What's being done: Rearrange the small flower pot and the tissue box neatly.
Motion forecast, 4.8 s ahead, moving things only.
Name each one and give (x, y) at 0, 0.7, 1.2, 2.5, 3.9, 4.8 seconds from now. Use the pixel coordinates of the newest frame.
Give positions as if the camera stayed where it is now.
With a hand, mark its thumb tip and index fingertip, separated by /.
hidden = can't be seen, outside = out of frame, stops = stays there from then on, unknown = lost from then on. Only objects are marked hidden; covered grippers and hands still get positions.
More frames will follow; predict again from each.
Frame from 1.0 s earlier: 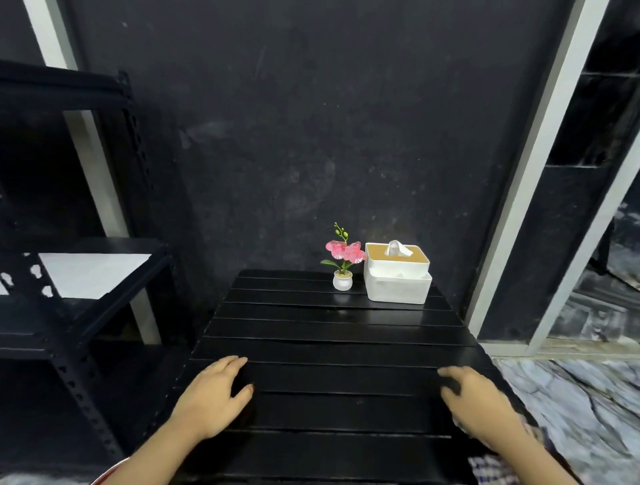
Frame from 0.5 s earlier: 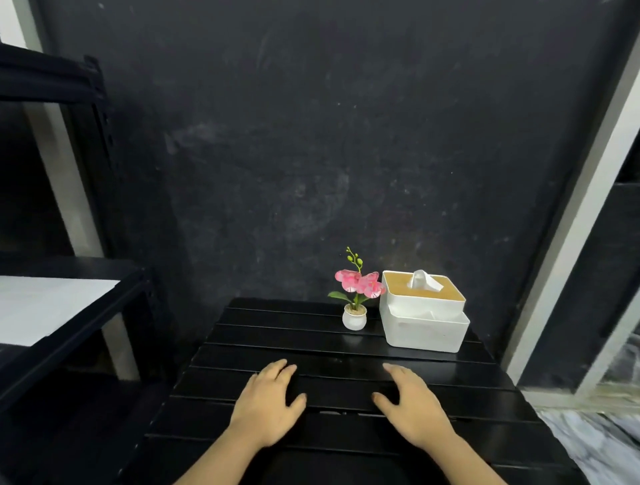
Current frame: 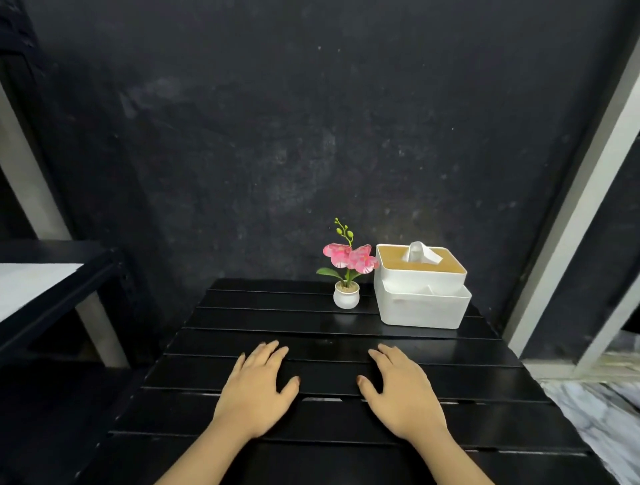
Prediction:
small white pot with pink orchid: (347, 283) (347, 281) (346, 282) (300, 353) stops
left hand: (297, 371)/(287, 337) (359, 296)/(331, 285) (359, 292)/(344, 293) (313, 380)/(305, 357) (315, 370)/(293, 354) (335, 401)/(315, 387)
right hand: (359, 371)/(368, 341) (359, 373)/(368, 341) (360, 373)/(368, 342) (359, 374)/(369, 347) (358, 374)/(369, 345) (397, 380)/(403, 341)

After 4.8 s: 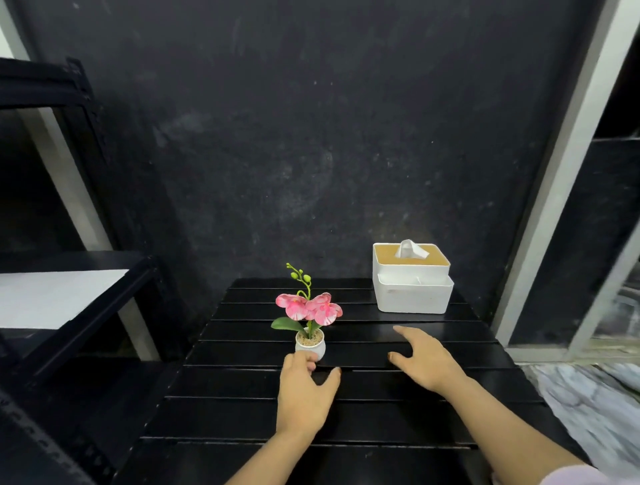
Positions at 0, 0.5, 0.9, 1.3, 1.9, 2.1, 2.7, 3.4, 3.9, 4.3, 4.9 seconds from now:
white tissue box with wooden lid: (411, 278) (411, 278) (413, 277) (414, 278) (418, 306) (420, 321) (419, 352) (413, 344) (403, 325) (399, 318) (397, 318)
left hand: (338, 368)/(322, 357) (405, 305)/(379, 278) (410, 286)/(383, 257) (407, 287)/(382, 259) (405, 323)/(386, 285) (406, 340)/(383, 297) (402, 376)/(372, 322) (390, 368)/(367, 322) (384, 347)/(363, 309) (383, 340)/(360, 302) (380, 339)/(356, 302)
right hand: (388, 352)/(394, 322) (434, 305)/(443, 277) (428, 290)/(453, 259) (425, 289)/(446, 263) (428, 326)/(455, 291) (430, 345)/(461, 304) (431, 386)/(465, 335) (434, 383)/(464, 325) (426, 357)/(448, 305) (422, 346)/(441, 297) (418, 345)/(437, 296)

